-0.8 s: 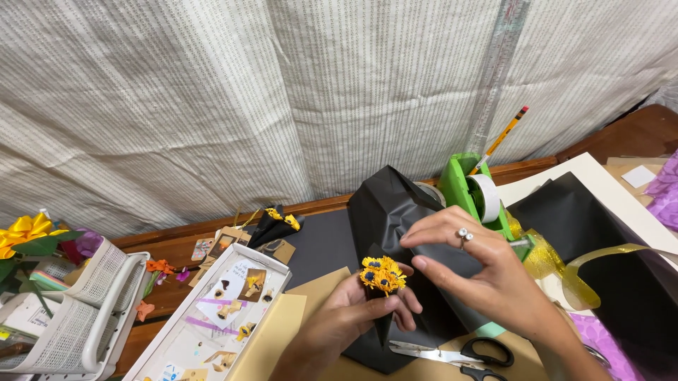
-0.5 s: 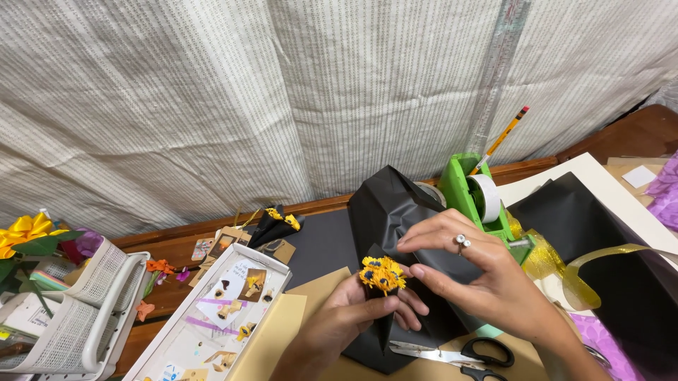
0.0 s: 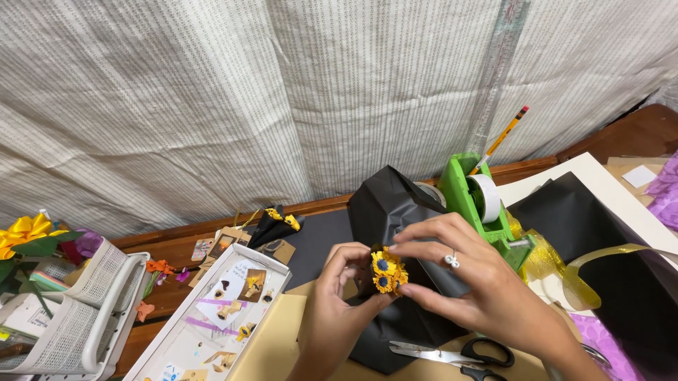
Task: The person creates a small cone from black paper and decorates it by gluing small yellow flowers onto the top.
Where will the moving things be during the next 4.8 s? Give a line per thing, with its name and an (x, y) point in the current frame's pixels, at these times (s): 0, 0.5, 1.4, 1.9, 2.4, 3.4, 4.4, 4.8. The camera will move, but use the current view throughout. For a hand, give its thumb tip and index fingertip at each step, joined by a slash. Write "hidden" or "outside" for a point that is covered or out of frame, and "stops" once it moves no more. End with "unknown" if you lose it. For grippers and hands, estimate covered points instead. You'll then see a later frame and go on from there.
small black paper cone with yellow flowers: (385, 272) (382, 269) (385, 267) (386, 268) (341, 248) (348, 238) (346, 246) (339, 244)
left hand: (395, 292)/(377, 258) (365, 275)/(363, 256) (372, 273)/(371, 256) (370, 272)/(374, 251) (361, 267)/(346, 237) (360, 264)/(349, 236) (351, 264)/(343, 232) (349, 265)/(347, 245)
right hand: (403, 290)/(392, 252) (403, 281)/(399, 264) (413, 268)/(390, 260) (408, 271)/(379, 263) (430, 245)/(405, 238) (355, 263)/(351, 250) (380, 256)/(350, 245) (384, 252)/(369, 229)

